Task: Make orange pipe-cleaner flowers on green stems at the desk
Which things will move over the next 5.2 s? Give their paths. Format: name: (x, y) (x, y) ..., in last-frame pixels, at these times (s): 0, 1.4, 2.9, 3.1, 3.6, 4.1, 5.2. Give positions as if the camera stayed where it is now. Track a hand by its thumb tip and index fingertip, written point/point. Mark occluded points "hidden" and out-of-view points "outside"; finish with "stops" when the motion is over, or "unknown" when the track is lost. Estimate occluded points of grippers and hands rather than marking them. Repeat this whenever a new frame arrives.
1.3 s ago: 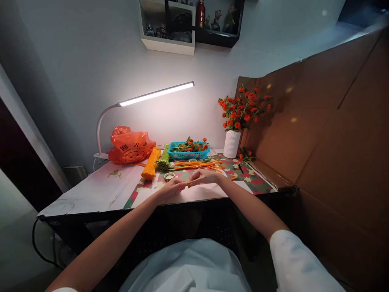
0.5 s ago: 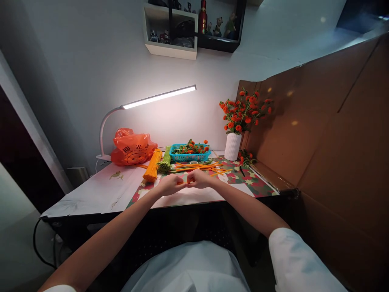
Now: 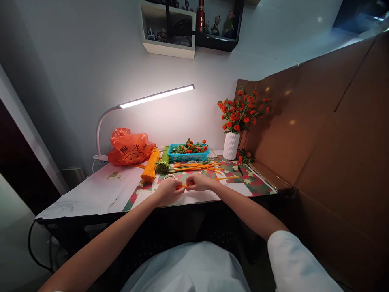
left hand: (184, 187)/(177, 193) (189, 189)/(188, 193) (188, 191)/(189, 194) (188, 190)/(188, 192) (189, 190)/(188, 193) (186, 180)/(185, 184) (193, 185)/(189, 187)
right hand: (188, 190)/(190, 189) (191, 194)/(192, 193) (190, 197)/(192, 193) (191, 195)/(191, 193) (191, 194)/(191, 192) (188, 181)/(188, 182) (193, 180)/(204, 179)

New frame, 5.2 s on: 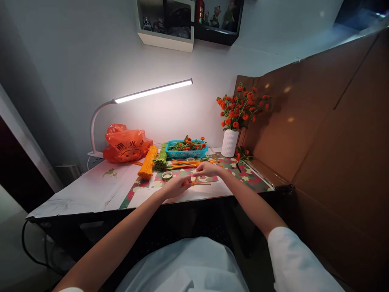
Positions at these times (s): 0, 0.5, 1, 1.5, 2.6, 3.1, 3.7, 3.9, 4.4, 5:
coiled orange pipe cleaner: (191, 182) (188, 177) (180, 168) (188, 183) (183, 174) (183, 173) (185, 167) (185, 169) (191, 189) (190, 201)
thin wooden stick: (198, 183) (190, 176) (185, 163) (194, 183) (185, 172) (186, 172) (187, 164) (186, 165) (193, 184) (191, 197)
left hand: (191, 182)/(188, 184) (186, 179)/(180, 182) (181, 172)/(176, 178) (184, 180)/(177, 184) (177, 175)/(171, 181) (178, 177)/(171, 183) (184, 171)/(182, 177) (185, 173)/(182, 179) (188, 193)/(188, 199) (190, 204)/(186, 208)
right hand: (191, 177)/(202, 176) (190, 176)/(200, 179) (187, 173)/(195, 180) (187, 173)/(196, 179) (188, 163)/(194, 172) (187, 166)/(192, 172) (189, 155)/(191, 157) (188, 155)/(191, 157) (186, 164)/(189, 170) (181, 185)/(175, 188)

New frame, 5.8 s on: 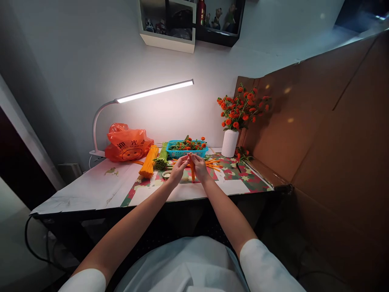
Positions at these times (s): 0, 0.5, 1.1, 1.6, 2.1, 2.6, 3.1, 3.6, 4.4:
coiled orange pipe cleaner: (193, 171) (194, 171) (196, 173) (196, 176) stops
left hand: (189, 160)/(191, 157) (193, 154)/(196, 151) (199, 153)/(198, 153) (203, 157)/(202, 154) (204, 157)/(203, 155) (204, 158)/(203, 156) (204, 157)/(202, 156) (203, 157)/(202, 156) (200, 157)/(199, 156)
right hand: (191, 153)/(188, 156) (194, 152)/(186, 154) (195, 160)/(191, 160) (195, 170)/(195, 173) (196, 176)/(196, 179) stops

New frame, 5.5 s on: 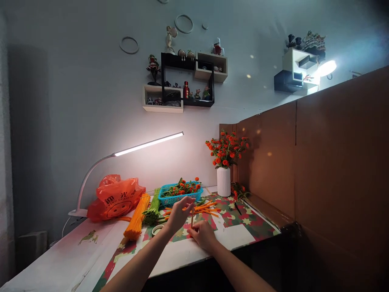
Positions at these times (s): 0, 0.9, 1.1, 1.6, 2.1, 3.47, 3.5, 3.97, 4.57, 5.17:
coiled orange pipe cleaner: (190, 233) (188, 207) (191, 210) (198, 232) (205, 226) (159, 231) (160, 230) (168, 236) (171, 220) (174, 219)
thin wooden stick: (192, 219) (181, 193) (181, 195) (185, 210) (183, 207) hidden hidden hidden hidden hidden
green pipe cleaner: hidden hidden hidden hidden hidden hidden hidden (181, 177) (216, 171) (211, 230)
left hand: (195, 203)/(196, 203) (177, 177)/(175, 177) (177, 184)/(175, 184) (183, 199)/(180, 199) (171, 197)/(168, 200) (158, 227)/(158, 225) (158, 227)/(158, 225) (169, 224)/(171, 225) (168, 216)/(172, 213) (166, 208)/(168, 214)
right hand: (188, 229)/(190, 237) (194, 217)/(192, 211) (194, 216)/(190, 217) (189, 214)/(188, 219) (200, 210)/(198, 217) unknown

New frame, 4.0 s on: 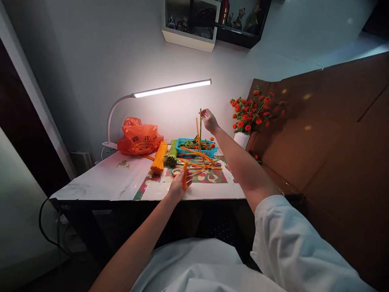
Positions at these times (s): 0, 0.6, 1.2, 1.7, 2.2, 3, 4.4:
coiled orange pipe cleaner: (185, 177) (187, 166) (190, 166) (190, 161) stops
green pipe cleaner: (201, 131) (243, 131) (221, 181) (223, 181) (223, 181) (221, 178) (220, 176)
left hand: (186, 168)/(188, 170) (184, 162)/(189, 161) (183, 156)/(186, 161) (195, 157)/(196, 158) (200, 161)/(197, 160) (194, 157)/(194, 158) (197, 158)/(196, 160)
right hand: (198, 111)/(200, 114) (211, 110)/(209, 113) (196, 172)/(194, 172) (199, 169)/(197, 170) (200, 168)/(200, 167) (204, 168)/(201, 169) (202, 168)/(202, 169)

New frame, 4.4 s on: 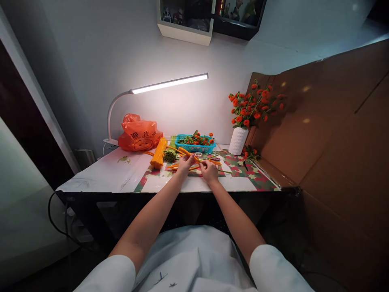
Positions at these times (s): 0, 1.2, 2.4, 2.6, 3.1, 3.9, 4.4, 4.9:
coiled orange pipe cleaner: (187, 154) (184, 157) (199, 161) (199, 162) (200, 163) (201, 165) (202, 163) (204, 162)
green pipe cleaner: (218, 170) (202, 161) (208, 158) (208, 159) (209, 158) (208, 162) (210, 160) (212, 157)
left hand: (195, 153)/(194, 154) (192, 155)/(179, 148) (200, 164)/(202, 161) (200, 165)/(203, 161) (203, 164)/(202, 157) (201, 162)/(203, 160) (204, 165)/(205, 159) (199, 162)/(203, 158)
right hand: (201, 163)/(200, 164) (209, 159)/(209, 158) (212, 162)/(206, 159) (213, 162)/(207, 158) (213, 160)/(209, 158) (211, 161)/(208, 161) stops

